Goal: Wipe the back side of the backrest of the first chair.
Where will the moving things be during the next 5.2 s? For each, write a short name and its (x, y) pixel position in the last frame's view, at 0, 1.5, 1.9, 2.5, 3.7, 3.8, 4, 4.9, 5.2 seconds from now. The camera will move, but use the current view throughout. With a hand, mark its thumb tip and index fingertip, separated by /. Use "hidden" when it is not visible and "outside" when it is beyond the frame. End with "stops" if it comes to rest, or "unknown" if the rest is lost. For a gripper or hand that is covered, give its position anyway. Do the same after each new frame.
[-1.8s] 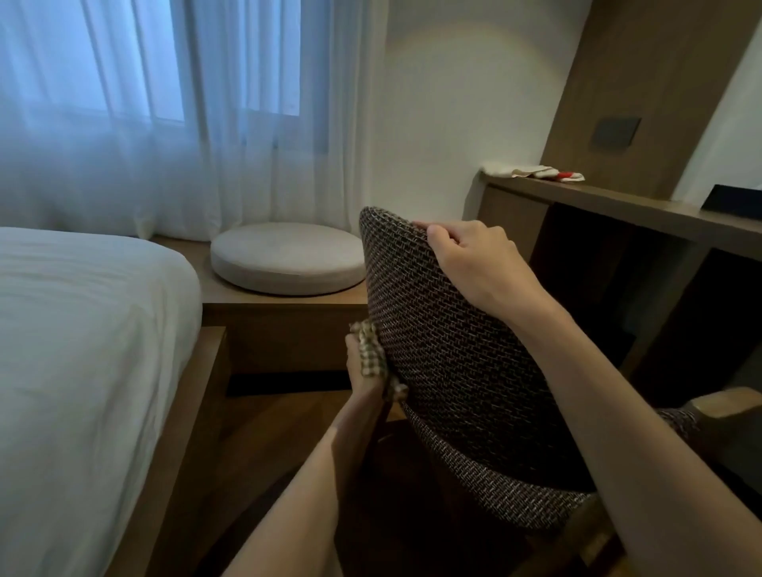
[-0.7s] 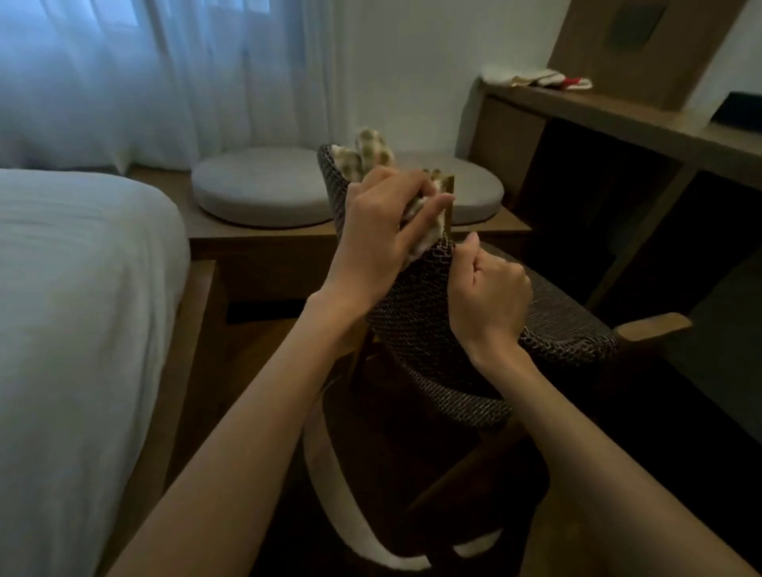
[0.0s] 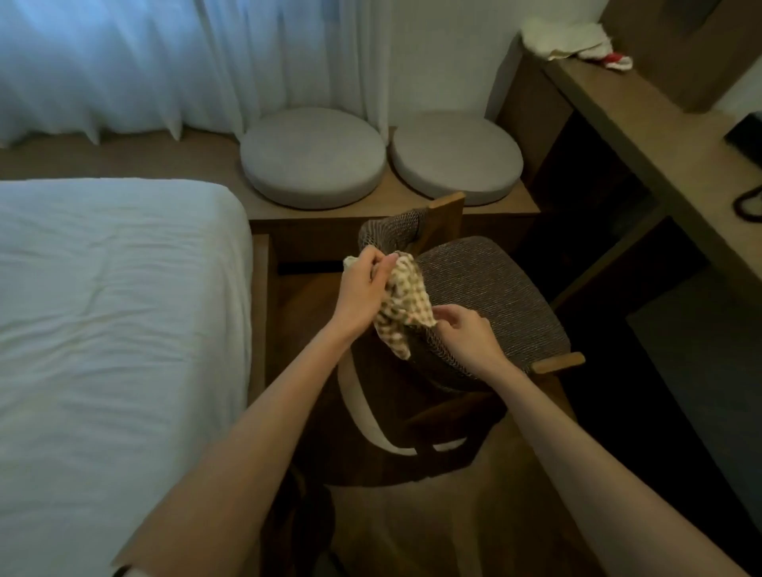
beige checkered cloth: (401, 300) (391, 244) (367, 236) (371, 222) (363, 215) (351, 203) (321, 209) (314, 238) (313, 242)
left hand: (394, 257)/(391, 272) (419, 236)/(410, 238) (371, 271)/(380, 269) (367, 213)/(370, 220) (374, 199)/(371, 202) (357, 186)/(355, 189) (330, 186)/(329, 189) (315, 232)/(307, 225) (320, 237)/(327, 237)
right hand: (437, 315)/(429, 303) (412, 264)/(410, 266) (402, 276)/(414, 274) (381, 234)/(398, 232) (370, 210)/(372, 226) (356, 206)/(366, 211) (331, 208)/(356, 191) (337, 244)/(339, 238) (340, 241)/(346, 236)

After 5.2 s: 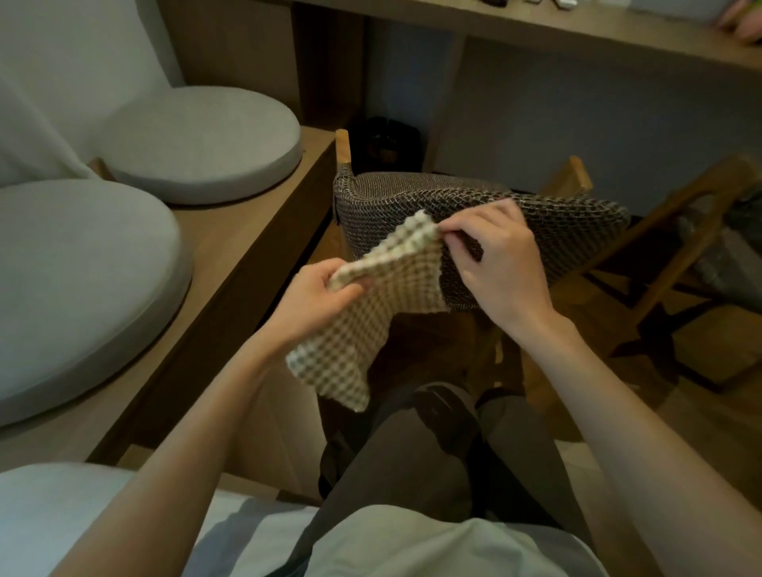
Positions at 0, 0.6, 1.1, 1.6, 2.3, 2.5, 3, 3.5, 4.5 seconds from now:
beige checkered cloth: (375, 297) (365, 224) (347, 202) (325, 198) (312, 179) (312, 178) (376, 246) (378, 257) (431, 262)
left hand: (370, 282)/(367, 277) (399, 221)/(375, 211) (396, 186)/(364, 169) (339, 190)/(344, 196) (308, 175)/(309, 181) (313, 172)/(330, 175) (409, 250)/(354, 221) (374, 229)/(370, 214) (445, 234)/(429, 205)
right hand: (451, 233)/(445, 221) (427, 209)/(444, 183) (392, 140)/(390, 157) (392, 135)/(379, 139) (392, 138)/(392, 154) (371, 137)/(379, 158) (395, 153)/(388, 143) (410, 156)/(406, 149) (472, 151)/(468, 177)

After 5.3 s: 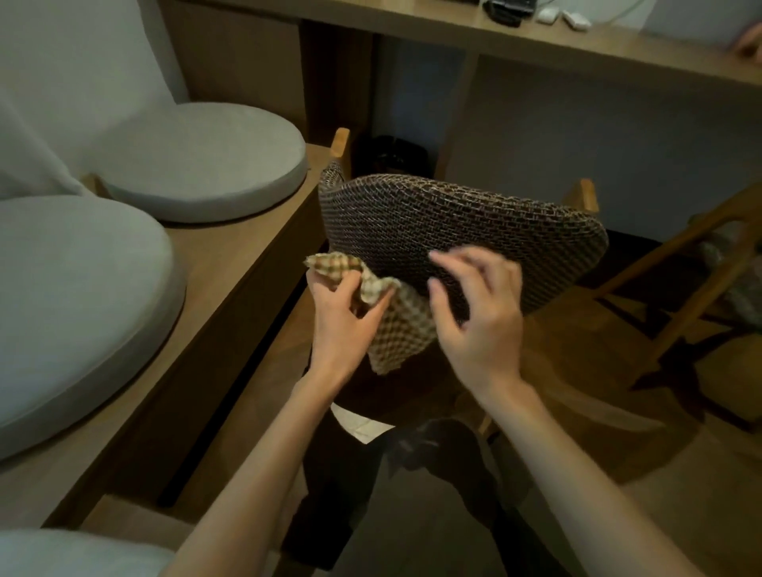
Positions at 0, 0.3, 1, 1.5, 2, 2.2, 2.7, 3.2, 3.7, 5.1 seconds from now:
beige checkered cloth: (387, 309) (353, 313) (378, 366) (344, 375) (422, 309) (432, 283) (455, 289) (433, 308) (457, 290) (352, 231)
left hand: (391, 291)/(378, 274) (367, 321)/(353, 284) (350, 320)/(362, 328) (305, 324)/(287, 277) (387, 290)/(382, 277) (396, 266)/(383, 249) (445, 279)/(403, 264) (420, 296)/(415, 277) (440, 279)/(436, 256) (344, 231)/(332, 227)
right hand: (433, 280)/(440, 247) (391, 326)/(383, 330) (409, 328)/(418, 296) (372, 352)/(362, 347) (476, 299)/(475, 291) (466, 281)/(474, 275) (498, 289)/(492, 268) (457, 233)/(475, 181) (464, 229)/(474, 181) (359, 177)/(362, 158)

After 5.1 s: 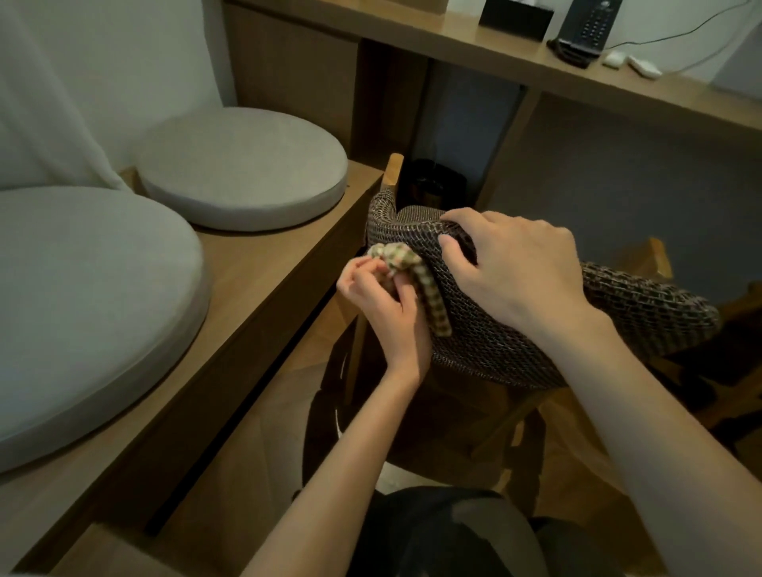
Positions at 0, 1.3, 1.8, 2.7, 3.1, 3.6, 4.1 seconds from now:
beige checkered cloth: (410, 276) (391, 306) (519, 374) (615, 374) (607, 322) (605, 316) (531, 302)
left hand: (401, 275)/(386, 268) (367, 284)/(364, 292) (508, 362)/(495, 352) (531, 327)/(576, 241) (521, 268)/(553, 207) (522, 238)/(541, 177) (508, 223)/(491, 169)
right hand: (440, 226)/(441, 202) (429, 213)/(450, 242) (580, 388)/(555, 350) (638, 351)/(629, 331) (626, 302)/(632, 293) (638, 326)/(647, 321) (517, 307)/(540, 294)

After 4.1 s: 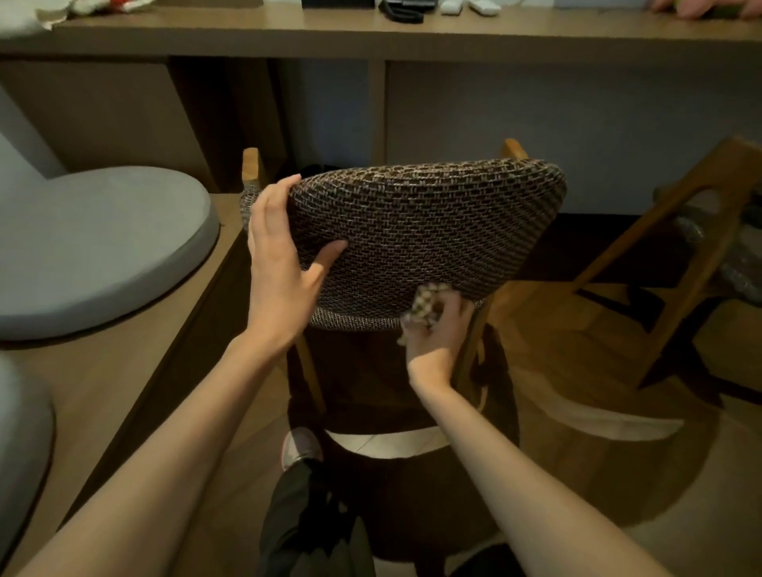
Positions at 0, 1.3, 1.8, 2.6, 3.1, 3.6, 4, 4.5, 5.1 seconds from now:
beige checkered cloth: (426, 307) (240, 349) (200, 298) (239, 313) (248, 294) (279, 287) (274, 288) (257, 288) (237, 203)
left hand: (344, 235)/(294, 175) (183, 238)/(175, 183) (190, 165)/(209, 126) (239, 199)/(264, 182) (212, 242)/(226, 209) (244, 215)/(251, 180) (242, 212)/(249, 179) (228, 207)/(237, 173) (205, 164)/(220, 143)
right hand: (413, 318)/(433, 294) (236, 333)/(240, 326) (207, 275)/(211, 278) (255, 288)/(265, 310) (261, 283)/(267, 282) (269, 291)/(270, 288) (267, 292)/(267, 289) (259, 281)/(271, 287) (242, 193)/(257, 162)

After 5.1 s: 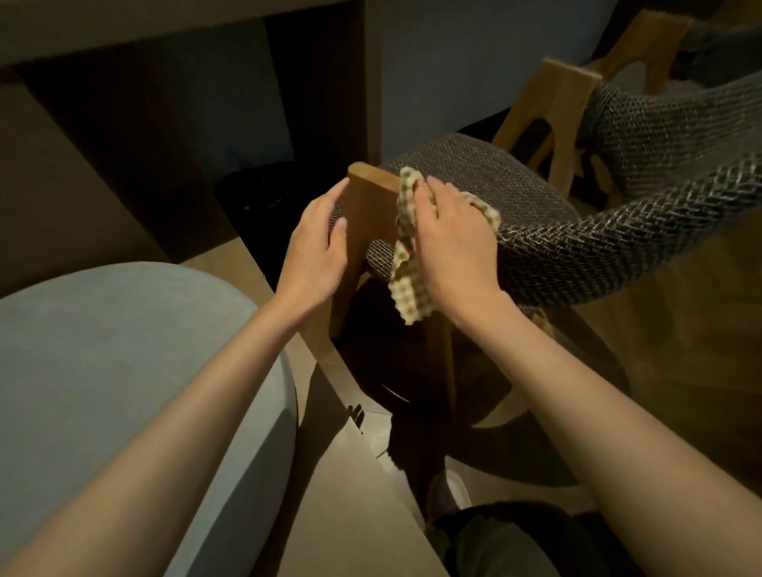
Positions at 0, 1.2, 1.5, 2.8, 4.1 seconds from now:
beige checkered cloth: (414, 244) (359, 166) (337, 225) (438, 187) (565, 385)
left hand: (344, 213)/(343, 173) (334, 182)/(345, 175) (330, 243)/(333, 243) (437, 173)/(431, 195) (545, 355)/(567, 347)
right hand: (421, 226)/(427, 176) (393, 168)/(392, 160) (390, 160)/(398, 178) (511, 216)/(514, 225) (572, 368)/(566, 333)

